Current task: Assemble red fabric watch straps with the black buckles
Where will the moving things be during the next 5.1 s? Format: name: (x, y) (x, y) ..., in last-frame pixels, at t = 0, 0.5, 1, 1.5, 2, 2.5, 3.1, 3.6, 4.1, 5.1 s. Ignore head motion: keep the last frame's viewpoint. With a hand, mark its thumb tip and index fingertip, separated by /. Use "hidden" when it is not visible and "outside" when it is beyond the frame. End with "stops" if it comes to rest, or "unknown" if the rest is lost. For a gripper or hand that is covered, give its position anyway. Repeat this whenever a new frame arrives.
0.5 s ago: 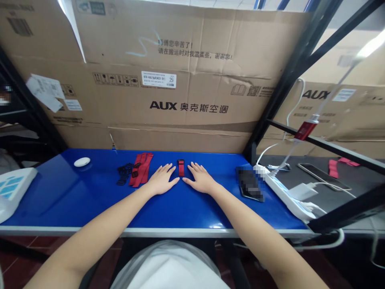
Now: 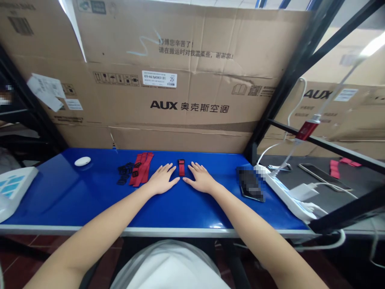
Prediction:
short red strap with black buckle: (182, 167) (181, 168) (205, 159) stops
long red fabric strap: hidden hidden (150, 162) (163, 163) (186, 178) (191, 179) (198, 177) (193, 178) (201, 174) (195, 178)
left hand: (179, 178)/(175, 167) (154, 165)/(146, 161) (148, 167)/(147, 162) (156, 164)/(157, 164) (149, 157)/(147, 159) (144, 162)/(143, 161) (176, 171)/(174, 169) (181, 179)/(178, 174) (137, 174)/(132, 171) (180, 176)/(179, 171)

